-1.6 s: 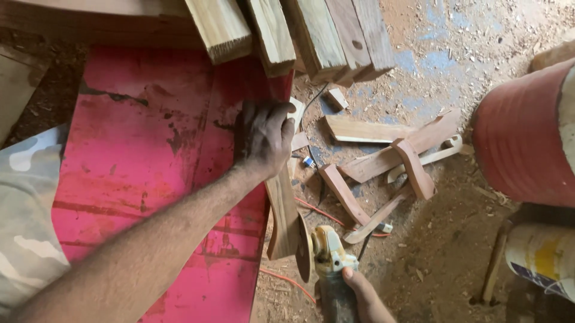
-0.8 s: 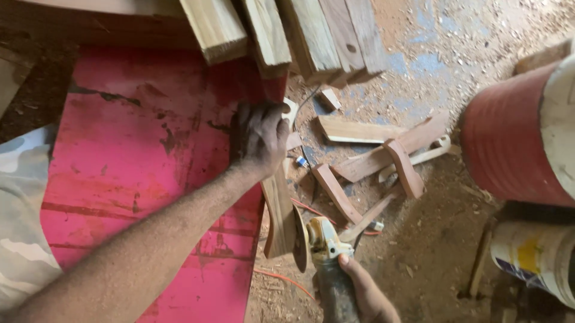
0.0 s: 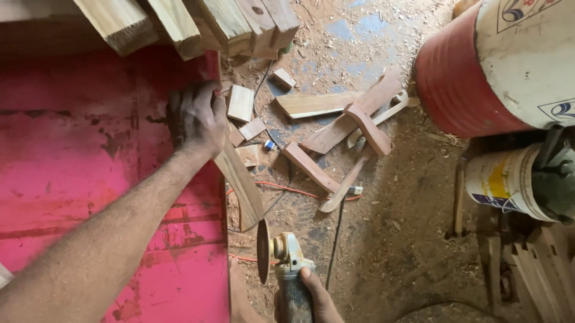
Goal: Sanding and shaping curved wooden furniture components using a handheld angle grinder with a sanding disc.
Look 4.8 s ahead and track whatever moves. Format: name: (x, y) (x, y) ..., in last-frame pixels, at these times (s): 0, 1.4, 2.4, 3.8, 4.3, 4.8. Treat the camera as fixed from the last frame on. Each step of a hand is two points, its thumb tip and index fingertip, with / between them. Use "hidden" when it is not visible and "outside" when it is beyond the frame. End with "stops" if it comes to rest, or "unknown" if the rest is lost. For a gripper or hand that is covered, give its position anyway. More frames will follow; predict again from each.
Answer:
angle grinder with yellow sanding disc: (292, 276) (300, 216) (299, 267) (259, 240) (236, 228) (163, 217)
short curved wooden piece with notch: (230, 168) (221, 159) (211, 160) (81, 185) (46, 185) (7, 190)
left hand: (220, 94)/(219, 88) (221, 95)/(221, 86) (190, 102)/(188, 96) (29, 193)/(53, 157) (31, 192)/(47, 158) (39, 192)/(54, 164)
right hand: (303, 268)/(283, 274) (303, 197)/(289, 220) (317, 267)/(301, 261) (241, 260)/(261, 237) (218, 252)/(239, 225) (141, 250)/(183, 202)

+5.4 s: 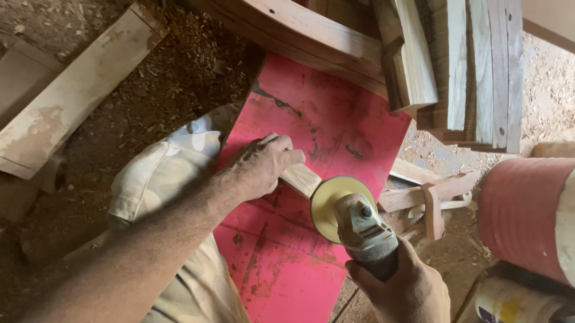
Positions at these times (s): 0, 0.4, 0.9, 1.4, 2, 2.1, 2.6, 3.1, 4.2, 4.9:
angle grinder with yellow sanding disc: (367, 239) (378, 252) (364, 237) (396, 271) (410, 316) (411, 317) outside (390, 271) (392, 275) (408, 307)
short curved wooden piece with notch: (310, 186) (316, 189) (312, 184) (333, 196) (378, 226) (378, 226) (378, 226) (358, 194) (346, 188) (352, 197)
left hand: (278, 166)/(299, 160) (276, 166)/(299, 160) (274, 168)/(298, 159) (273, 171)/(302, 159) (317, 255)/(356, 220) (329, 270)/(366, 235) (301, 198)/(345, 175) (300, 186)/(319, 159) (298, 186)/(319, 158) (297, 182)/(322, 161)
right hand: (347, 266)/(384, 237) (359, 276)/(397, 248) (344, 262)/(381, 238) (373, 291)/(407, 275) outside/(405, 317) outside/(405, 319) outside/(407, 318) (361, 289)/(413, 265) (365, 285)/(405, 273) (392, 317)/(406, 310)

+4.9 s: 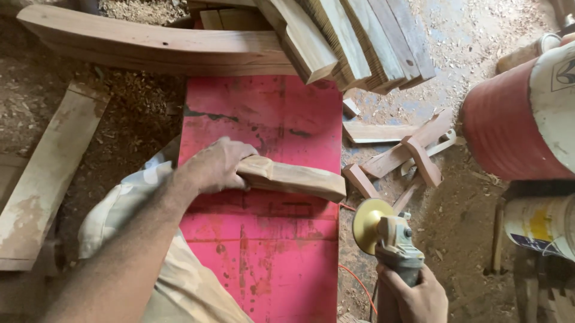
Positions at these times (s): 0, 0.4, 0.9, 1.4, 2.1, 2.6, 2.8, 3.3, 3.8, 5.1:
angle grinder with yellow sanding disc: (397, 255) (359, 234) (340, 226) (351, 238) (404, 266) (424, 275) (438, 285) (440, 291) (427, 280) (277, 192)
short curved wooden piece with notch: (289, 178) (298, 185) (289, 178) (296, 184) (305, 193) (292, 193) (292, 187) (300, 175) (300, 175) (260, 166)
left hand: (242, 186)/(256, 159) (271, 174)/(276, 170) (267, 175)/(273, 170) (268, 176)/(271, 172) (259, 180)/(275, 175) (253, 202)/(270, 173) (254, 200)/(253, 168) (334, 279)/(341, 252) outside (221, 180)/(240, 148)
right hand: (383, 270)/(399, 259) (341, 254)/(375, 230) (319, 247)/(355, 217) (332, 258)/(364, 234) (393, 279)/(404, 270) (419, 281)/(416, 279) (436, 287)/(425, 283) (444, 292)/(421, 285) (436, 282)/(412, 273) (268, 217)/(282, 166)

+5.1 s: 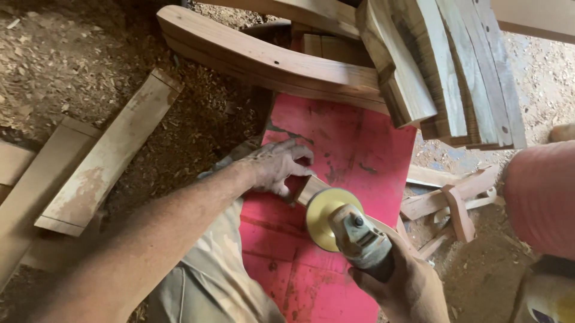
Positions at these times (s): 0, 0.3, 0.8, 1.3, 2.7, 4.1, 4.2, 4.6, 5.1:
angle grinder with yellow sanding disc: (361, 242) (351, 236) (395, 265) (436, 297) (386, 244) (449, 302) (456, 311) outside outside
short curved wooden piece with notch: (318, 192) (314, 183) (338, 209) (349, 214) (324, 200) (353, 218) (355, 219) (370, 226) (370, 226)
left hand: (287, 202)/(312, 176) (284, 193)/(313, 176) (288, 199)/(314, 176) (290, 200)/(315, 175) (281, 194)/(311, 174) (286, 199)/(312, 176) (285, 199)/(311, 175) (332, 257)/(348, 196) (384, 291)/(398, 237)
right hand: (349, 266)/(370, 217) (340, 266)/(359, 216) (382, 290)/(411, 251) (420, 313)/(441, 296) (376, 272)/(399, 235) (433, 319)/(453, 308) outside/(459, 315) outside outside

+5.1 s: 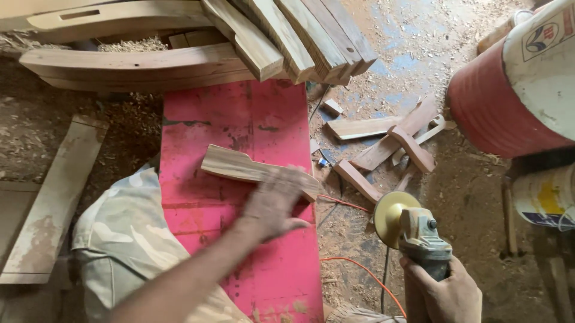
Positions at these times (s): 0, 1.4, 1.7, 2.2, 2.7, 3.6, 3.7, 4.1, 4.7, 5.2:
angle grinder with yellow sanding disc: (422, 247) (378, 230) (333, 206) (284, 186) (240, 176) (339, 197) (351, 199) (382, 201) (283, 174) (245, 164)
short curved wooden piece with notch: (258, 172) (261, 167) (267, 167) (252, 166) (231, 155) (267, 171) (269, 173) (274, 173) (254, 169) (262, 171)
left hand: (307, 227)/(301, 174) (210, 181)/(217, 148) (211, 179)/(223, 141) (204, 177)/(221, 149) (204, 179)/(222, 151) (203, 178)/(220, 149) (202, 178)/(222, 148) (204, 178)/(224, 147) (202, 175)/(222, 145) (199, 175)/(220, 148)
right hand: (407, 263)/(428, 254) (365, 251)/(376, 231) (321, 224)/(345, 205) (275, 210)/(296, 176) (235, 203)/(254, 167) (326, 214)/(351, 193) (338, 215)/(361, 200) (368, 218)/(384, 205) (273, 197)/(294, 162) (240, 190)/(261, 160)

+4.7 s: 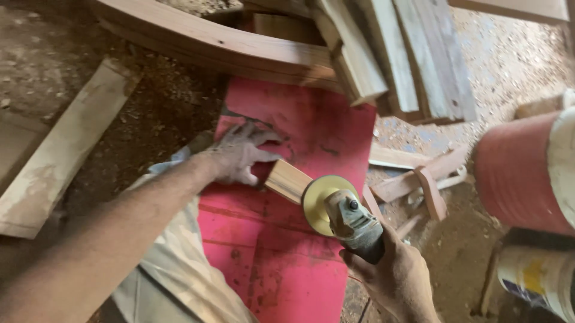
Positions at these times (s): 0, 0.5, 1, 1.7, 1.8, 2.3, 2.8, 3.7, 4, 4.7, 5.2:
angle grinder with yellow sanding disc: (355, 227) (317, 203) (371, 244) (471, 307) (480, 316) outside outside outside outside (382, 309) (409, 316)
short curved wooden piece with notch: (299, 187) (305, 190) (311, 193) (322, 199) (324, 200) (324, 200) (333, 197) (348, 221) (338, 197) (319, 176) (285, 172)
left hand: (253, 185)/(282, 159) (248, 183)/(279, 161) (251, 186)/(281, 160) (291, 213)/(311, 187) (343, 302)/(356, 268) outside (354, 228)/(356, 204) (377, 257)/(377, 230) (361, 248)/(362, 207) (332, 211)/(332, 175) (309, 182)/(288, 153)
right hand: (341, 252)/(367, 215) (308, 233)/(334, 202) (355, 264)/(383, 239) (456, 316)/(463, 312) (473, 315)/(467, 310) outside outside outside outside outside/(381, 304) outside/(392, 304)

